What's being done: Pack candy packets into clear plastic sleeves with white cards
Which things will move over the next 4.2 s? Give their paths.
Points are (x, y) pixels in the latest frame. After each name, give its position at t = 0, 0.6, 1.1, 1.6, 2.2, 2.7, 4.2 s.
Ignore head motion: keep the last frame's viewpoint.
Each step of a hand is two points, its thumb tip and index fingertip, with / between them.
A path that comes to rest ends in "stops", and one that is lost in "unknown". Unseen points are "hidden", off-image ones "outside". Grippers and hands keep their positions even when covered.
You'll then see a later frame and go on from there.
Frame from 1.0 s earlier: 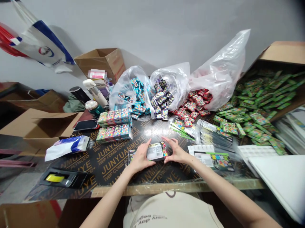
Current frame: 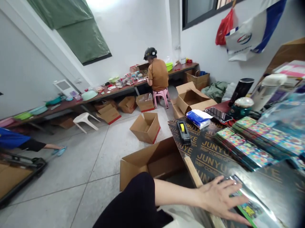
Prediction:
clear sleeve with printed card: (250, 206) (250, 206) (250, 206) (250, 206) (270, 218) outside outside
left hand: (252, 226)/(248, 199) outside outside outside outside outside outside

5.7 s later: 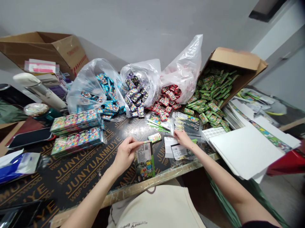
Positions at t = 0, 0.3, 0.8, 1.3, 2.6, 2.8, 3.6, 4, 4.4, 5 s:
clear sleeve with printed card: (145, 161) (144, 164) (142, 162) (143, 163) (131, 160) (128, 164) (121, 163) stops
white sticker sheet: (172, 145) (156, 146) (162, 146) hidden (189, 131) (184, 131) (151, 137) (150, 141) (144, 138) (144, 141)
left hand: (138, 146)/(145, 144) (138, 147)/(141, 147) (133, 145)/(134, 147) (136, 147)/(137, 148) (121, 147)/(120, 143) (128, 149)/(126, 144) (151, 153)/(147, 136) (152, 152)/(143, 134) (139, 143)/(134, 134) (141, 146)/(133, 135)
right hand: (176, 136)/(175, 137) (160, 130)/(160, 131) (162, 137)/(156, 135) (143, 140)/(138, 127) (178, 123)/(182, 118) (183, 128)/(188, 123) (160, 140)/(161, 126) (160, 139)/(157, 134) (158, 139)/(156, 130) (158, 141)/(156, 130)

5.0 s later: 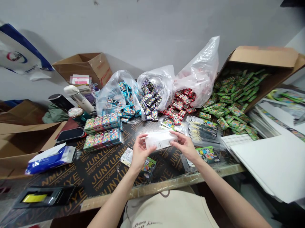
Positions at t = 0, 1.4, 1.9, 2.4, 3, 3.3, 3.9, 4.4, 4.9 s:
clear sleeve with printed card: (138, 162) (138, 162) (138, 162) (136, 168) (153, 166) (152, 167) (150, 169) (131, 146) (99, 138)
white sticker sheet: (160, 140) (182, 151) (180, 157) (179, 157) (171, 161) stops
stack of sleeves with printed cards: (203, 156) (204, 151) (197, 153) (197, 157) stops
left hand: (155, 146)/(149, 135) (177, 148)/(174, 149) (176, 150)/(176, 153) (145, 175)/(147, 162) (153, 152)/(153, 147) (151, 152)/(154, 152) (153, 153)/(148, 154) (131, 154)/(131, 145) (119, 141)/(116, 132)
right hand: (172, 143)/(169, 133) (203, 146)/(204, 144) (180, 149)/(177, 147) (180, 149)/(178, 151) (159, 146)/(158, 139) (163, 140)/(159, 134) (150, 150)/(153, 150) (165, 131)/(165, 125) (171, 128)/(168, 128)

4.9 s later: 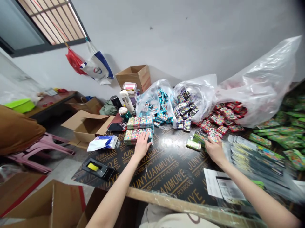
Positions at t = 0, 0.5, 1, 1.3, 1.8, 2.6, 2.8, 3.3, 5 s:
clear sleeve with printed card: (203, 139) (173, 164) (176, 175) (176, 172) (183, 163) (189, 177) (187, 176) (188, 178) (171, 175)
left hand: (152, 143)/(151, 134) (171, 152)/(181, 151) (189, 172)/(191, 164) (178, 157)/(181, 159) (180, 158)/(179, 160) (180, 154)/(183, 158) (183, 159)/(183, 155) (185, 162)/(186, 161) unknown
right hand: (207, 143)/(203, 142) (182, 155)/(178, 146) (187, 172)/(184, 159) (187, 155)/(187, 143) (188, 174)/(186, 170) (195, 156)/(191, 156) (195, 158)/(193, 155) (194, 161)/(192, 162) (159, 118)/(156, 115)

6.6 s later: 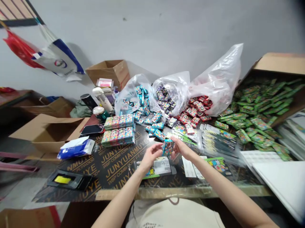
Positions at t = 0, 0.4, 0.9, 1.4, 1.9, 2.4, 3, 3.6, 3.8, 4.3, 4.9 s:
clear sleeve with printed card: (155, 168) (155, 168) (153, 161) (151, 157) (150, 160) (147, 163) (151, 160) (150, 158) (148, 161) (147, 159) (149, 157)
teal candy packet: (168, 148) (168, 154) (176, 154) hidden hidden hidden hidden hidden hidden hidden hidden
purple candy packet: (172, 122) (172, 122) (172, 122) (172, 122) (172, 125) (164, 151) (169, 155) hidden hidden hidden hidden
red candy packet: (189, 129) (189, 129) (189, 129) (189, 129) (189, 129) (189, 129) (189, 129) (188, 126) (167, 144) (171, 150) hidden
left hand: (164, 151)/(164, 145) (164, 152)/(165, 158) (162, 168)/(161, 146) (159, 164)/(154, 141) (159, 157)/(155, 143) (162, 149)/(163, 154) (157, 169)/(156, 146) (159, 163)/(156, 147) (161, 146)/(163, 146) (162, 163)/(158, 147) (158, 164)/(152, 142)
right hand: (171, 138)/(164, 148) (170, 164)/(166, 143) (177, 165)/(173, 148) (170, 154)/(167, 142) (170, 127)/(169, 125) (167, 161)/(164, 142) (171, 169)/(168, 145) (187, 129)/(191, 122) (173, 142)/(170, 139) (172, 157)/(168, 143) (167, 154)/(167, 140)

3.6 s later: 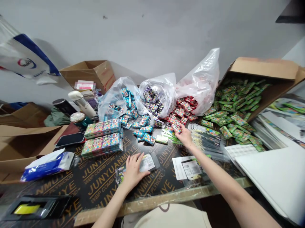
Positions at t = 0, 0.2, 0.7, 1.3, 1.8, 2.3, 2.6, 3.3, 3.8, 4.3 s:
green candy packet: (162, 139) (162, 139) (162, 139) (162, 139) (152, 151) (152, 154) (161, 153) (158, 163) (149, 146) hidden
clear sleeve with printed card: (138, 167) (135, 171) (135, 169) (137, 167) (133, 175) (133, 175) (135, 172) (134, 168) (142, 165) (158, 174)
red candy packet: (177, 128) (156, 148) (160, 155) hidden hidden hidden hidden hidden hidden hidden
teal candy packet: hidden hidden (148, 141) (148, 141) (135, 150) (128, 158) stops
left hand: (149, 171)/(145, 154) (149, 153)/(152, 153) (152, 171)/(147, 153) (148, 173)/(140, 149) (149, 159)/(146, 151) (154, 158)/(153, 156) (149, 178)/(146, 154) (143, 178)/(145, 156) (150, 163)/(141, 150) (150, 151)/(153, 150)
right hand: (176, 131)/(179, 124) (162, 147)/(158, 144) (161, 163)/(157, 148) (156, 161)/(156, 146) (158, 153)/(156, 146) (153, 165)/(155, 147) (164, 161)/(161, 147) (162, 172)/(157, 155) (160, 154)/(166, 137) (163, 148)/(163, 141)

